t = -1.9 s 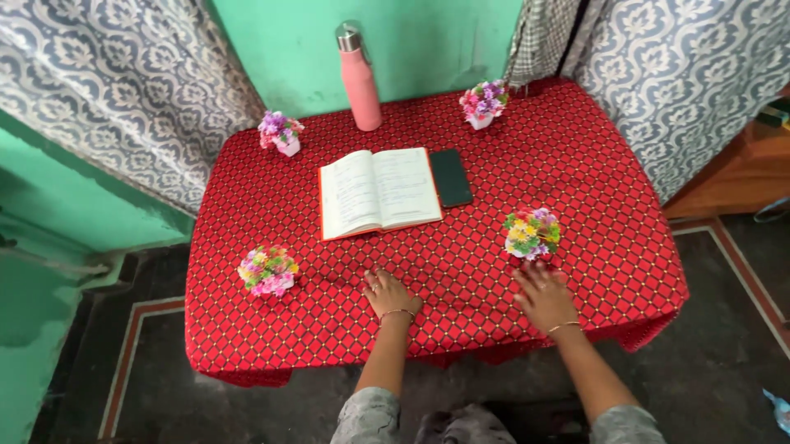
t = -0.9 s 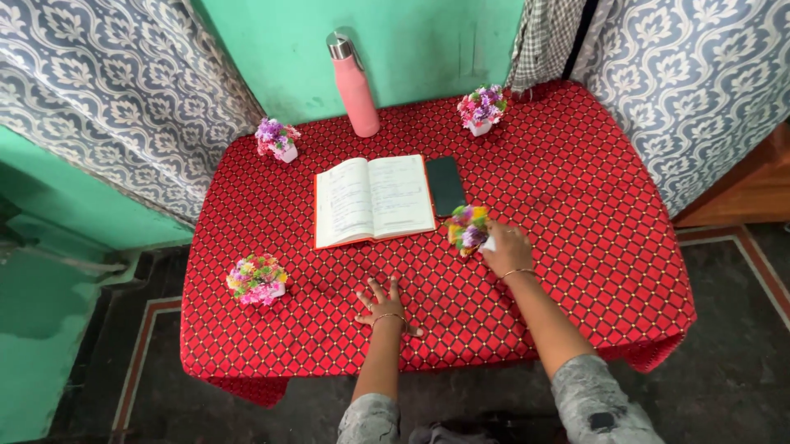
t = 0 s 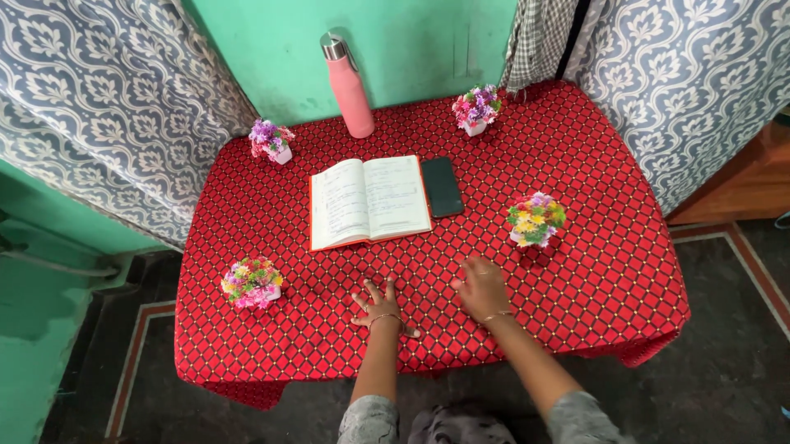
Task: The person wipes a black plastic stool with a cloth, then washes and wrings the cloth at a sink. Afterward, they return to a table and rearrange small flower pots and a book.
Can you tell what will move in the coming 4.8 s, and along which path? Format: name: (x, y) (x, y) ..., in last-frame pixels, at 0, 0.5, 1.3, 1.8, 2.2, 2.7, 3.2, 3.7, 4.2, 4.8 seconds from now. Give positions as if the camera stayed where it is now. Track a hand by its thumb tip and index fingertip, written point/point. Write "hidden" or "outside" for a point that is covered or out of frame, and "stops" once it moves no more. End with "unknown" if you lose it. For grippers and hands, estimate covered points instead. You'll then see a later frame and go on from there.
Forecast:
left hand: (420, 339)/(389, 278) (419, 338)/(387, 277) (419, 337)/(389, 276) (419, 332)/(385, 273) (378, 307)/(355, 281) (236, 333)/(219, 314) (242, 307)/(227, 282) (186, 307)/(159, 294) (200, 297)/(183, 279) (223, 230)/(203, 216)
right hand: (455, 283)/(462, 263) (547, 280)/(557, 252) (618, 273)/(645, 256) (541, 275)/(562, 252) (495, 281)/(515, 260) (324, 292)/(336, 261) (321, 300)/(338, 265) (326, 303)/(341, 264) (315, 298)/(332, 259) (285, 225)/(274, 193)

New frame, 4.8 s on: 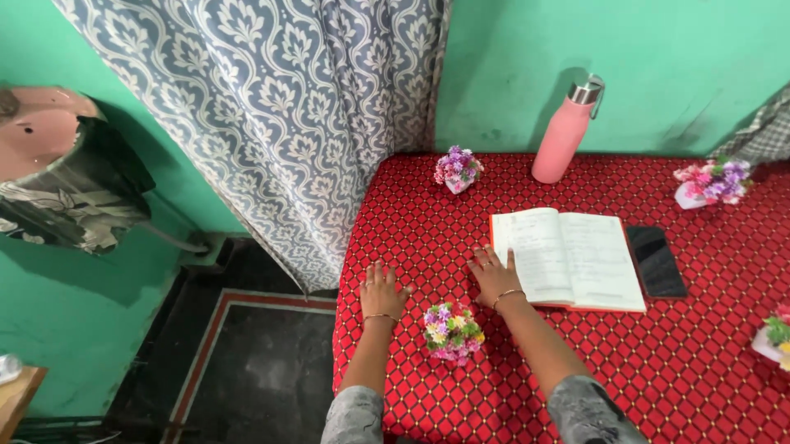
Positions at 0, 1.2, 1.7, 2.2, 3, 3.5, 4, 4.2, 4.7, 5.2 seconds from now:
small white pot of pink, yellow and green flowers: (453, 334) (453, 334) (453, 334) (453, 334) (453, 334) (468, 325) (474, 263) (478, 231) (503, 182) (496, 184)
left hand: (411, 289)/(390, 267) (443, 216)/(425, 187) (430, 203)/(424, 178) (463, 237)/(466, 206) (403, 231)/(401, 207) (443, 249)/(445, 236) (460, 297)/(462, 261) (484, 265)/(475, 235) (508, 220)/(509, 194) (480, 170)/(508, 178)
right hand: (480, 301)/(472, 262) (506, 298)/(498, 243) (503, 305)/(499, 248) (504, 307)/(498, 250) (501, 288)/(499, 271) (480, 326)/(468, 293) (500, 261)/(503, 258) (507, 231)/(509, 230) (528, 195)/(544, 179) (519, 195)/(518, 182)

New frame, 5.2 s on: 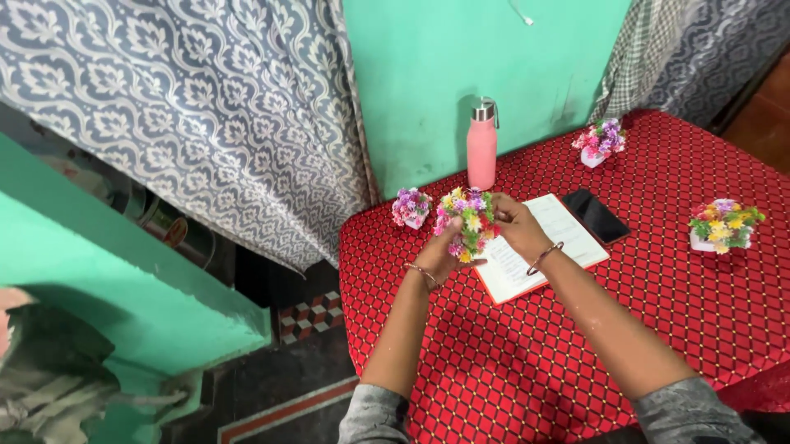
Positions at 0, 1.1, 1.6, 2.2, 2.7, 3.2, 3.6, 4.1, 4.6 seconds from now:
small white pot of pink, yellow and green flowers: (467, 223) (450, 203) (443, 193) (441, 199) (448, 193) (449, 197) (456, 206) stops
left hand: (449, 217)/(471, 212) (448, 215)/(451, 206) (440, 206)/(445, 198) (442, 211)/(444, 207) (451, 209)/(435, 198) (448, 214)/(437, 203) (450, 220)/(447, 206) (445, 220)/(444, 218) (437, 217)/(448, 214)
right hand: (487, 223)/(480, 212) (488, 197)/(489, 194) (480, 204)/(483, 200) (454, 233)/(459, 227) (462, 207)/(471, 202) (466, 214)/(472, 199) (489, 195)/(493, 190) (493, 198)/(488, 202) (484, 200)/(487, 195)

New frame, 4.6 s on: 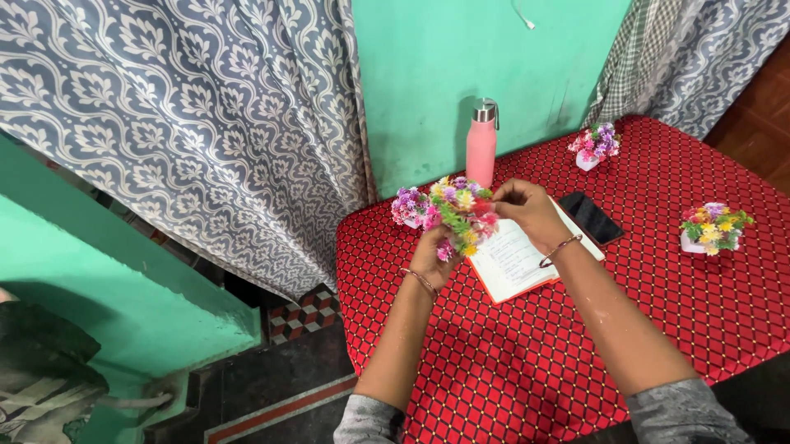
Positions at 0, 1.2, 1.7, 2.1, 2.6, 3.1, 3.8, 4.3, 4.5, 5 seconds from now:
small white pot of pink, yellow and green flowers: (460, 217) (457, 240) (467, 251) (482, 265) (483, 261) (447, 236) (480, 259) (491, 273) (483, 264) (479, 242)
left hand: (442, 223)/(452, 220) (443, 227)/(452, 221) (457, 242)/(463, 230) (471, 257)/(476, 240) (472, 258)/(480, 244) (447, 244)/(453, 238) (467, 250)/(478, 256) (485, 263)/(495, 266) (484, 264)/(491, 256) (476, 253)/(483, 232)
right hand: (492, 206)/(495, 202) (466, 209)/(456, 202) (478, 218)/(465, 208) (486, 233)/(481, 233) (488, 224)/(488, 222) (456, 230)/(466, 217) (474, 274)/(494, 241) (505, 278)/(512, 279) (486, 266)/(491, 251) (481, 230)/(491, 236)

